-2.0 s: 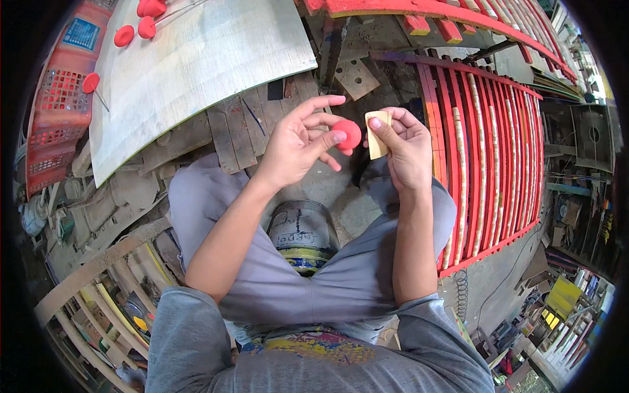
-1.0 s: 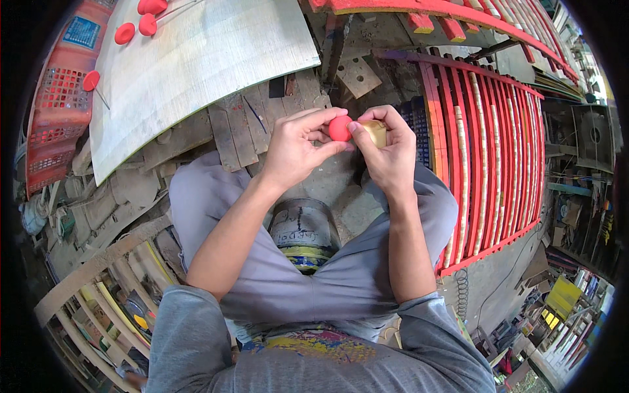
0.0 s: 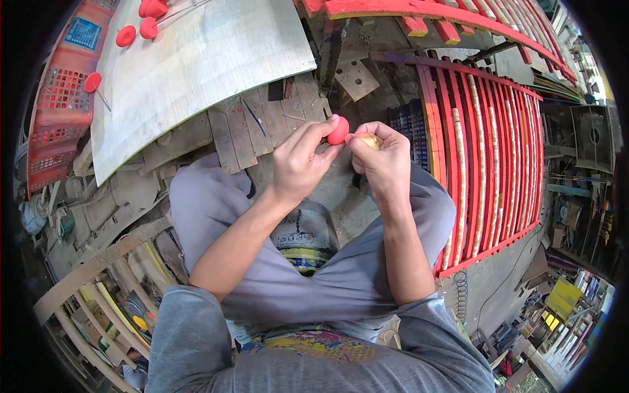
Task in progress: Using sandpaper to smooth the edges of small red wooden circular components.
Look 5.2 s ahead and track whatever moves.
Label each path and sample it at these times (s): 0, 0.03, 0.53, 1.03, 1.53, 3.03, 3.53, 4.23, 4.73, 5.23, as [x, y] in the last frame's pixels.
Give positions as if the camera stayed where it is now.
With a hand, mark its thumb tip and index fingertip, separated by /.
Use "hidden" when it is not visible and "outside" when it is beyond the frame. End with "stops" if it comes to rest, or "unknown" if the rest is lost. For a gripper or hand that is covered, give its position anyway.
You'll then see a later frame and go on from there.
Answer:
folded piece of sandpaper: [369, 141] [369, 141] [374, 145] [371, 142] [376, 140] [368, 142] [371, 145] [373, 140] [385, 127] [370, 145]
left hand: [339, 143]/[335, 120] [337, 143]/[333, 120] [340, 149]/[347, 119] [343, 143]/[343, 113] [343, 145]/[344, 112] [338, 141]/[341, 111] [344, 149]/[347, 119] [343, 145]/[344, 111] [346, 147]/[350, 121] [342, 135]/[350, 128]
right hand: [350, 134]/[355, 136] [350, 135]/[355, 137] [349, 136]/[358, 133] [346, 136]/[354, 134] [351, 130]/[359, 129] [345, 135]/[352, 132] [348, 138]/[353, 133] [351, 135]/[355, 132] [366, 116]/[370, 116] [364, 129]/[358, 130]

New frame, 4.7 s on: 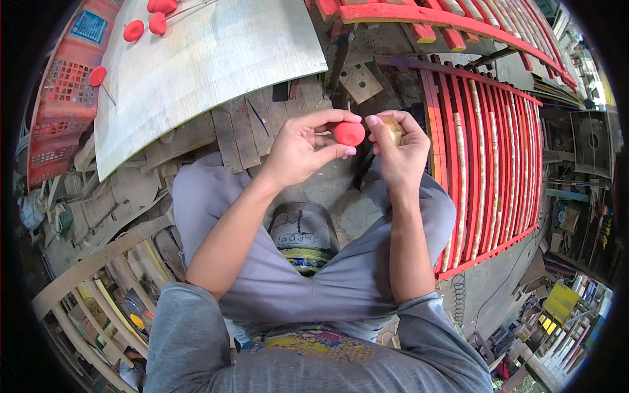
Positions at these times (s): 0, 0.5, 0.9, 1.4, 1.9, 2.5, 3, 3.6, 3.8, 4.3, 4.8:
red wooden knob on a blue-tipped stick: [349, 134] [353, 137] [351, 142] [354, 133] [354, 127] [356, 129] [354, 125] [349, 143] [345, 152] [354, 133] [346, 156]
folded piece of sandpaper: [390, 130] [374, 147] [374, 147] [379, 143] [375, 140] [376, 146] [367, 145] [362, 153] [357, 157] stops
left hand: [352, 148]/[356, 123] [348, 136]/[356, 130] [351, 150]/[355, 128] [353, 142]/[346, 105] [355, 140]/[358, 113] [348, 137]/[356, 117] [347, 125]/[360, 122] [345, 140]/[340, 156] [344, 142]/[341, 159] [346, 124]/[355, 141] [348, 145]/[348, 163]
right hand: [372, 118]/[375, 118] [369, 131]/[363, 132] [363, 137]/[363, 136] [366, 131]/[374, 127] [361, 131]/[375, 128] [370, 133]/[387, 135] [355, 142]/[371, 139] [357, 153]/[373, 150] [356, 158]/[372, 153] [353, 146]/[370, 146] [355, 164]/[373, 161]

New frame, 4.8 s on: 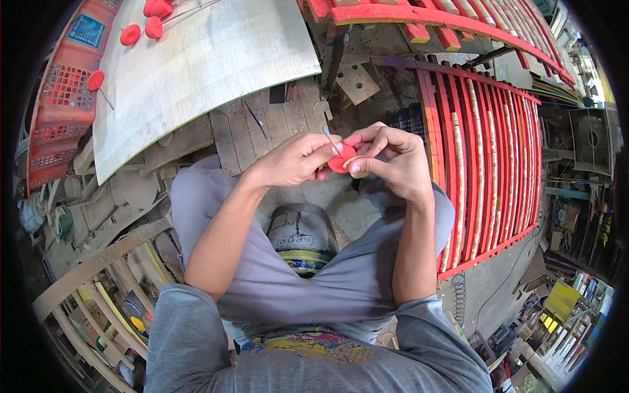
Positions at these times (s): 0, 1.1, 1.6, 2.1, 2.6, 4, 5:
red wooden knob on a blue-tipped stick: [342, 158] [345, 176] [352, 171] [350, 138] [349, 151] outside outside
folded piece of sandpaper: [352, 162] [368, 174] [375, 153] [384, 140] [391, 133] [327, 127] [307, 129]
left hand: [343, 147]/[344, 165] [351, 170]/[345, 183] [350, 170]/[357, 169] [346, 147]/[354, 128] [349, 166]/[350, 137] outside [73, 82]/[79, 80]
right hand: [351, 166]/[369, 162] [359, 165]/[377, 161] [369, 133]/[384, 138] [359, 138]/[365, 134] [366, 134]/[376, 125] [316, 130]/[340, 127] [293, 134]/[323, 132]

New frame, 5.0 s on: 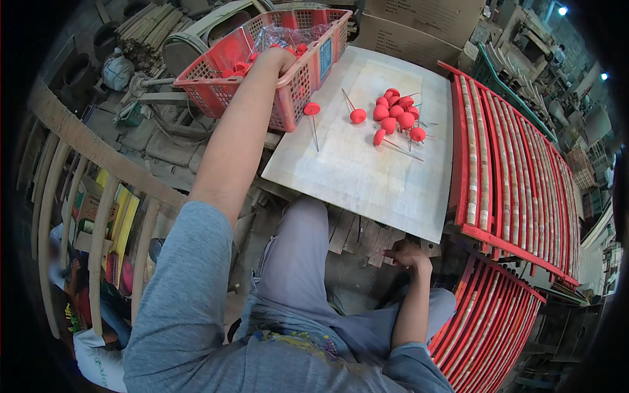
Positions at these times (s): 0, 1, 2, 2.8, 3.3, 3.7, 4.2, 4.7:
folded piece of sandpaper: [390, 254] [406, 253] [445, 255] [436, 270] [434, 260] stops
red wooden knob on a stick: hidden [378, 80] [414, 260] [420, 265] [419, 254] stops
left hand: [286, 79]/[285, 79] [365, 86]/[371, 72] [416, 248]/[417, 259] [415, 275]/[421, 261] [415, 268]/[424, 247] [414, 262]/[423, 243] stops
right hand: [381, 251]/[397, 261] [401, 261]/[404, 250] [437, 253]/[430, 250] [435, 267]/[440, 265] [427, 257]/[427, 258] stops

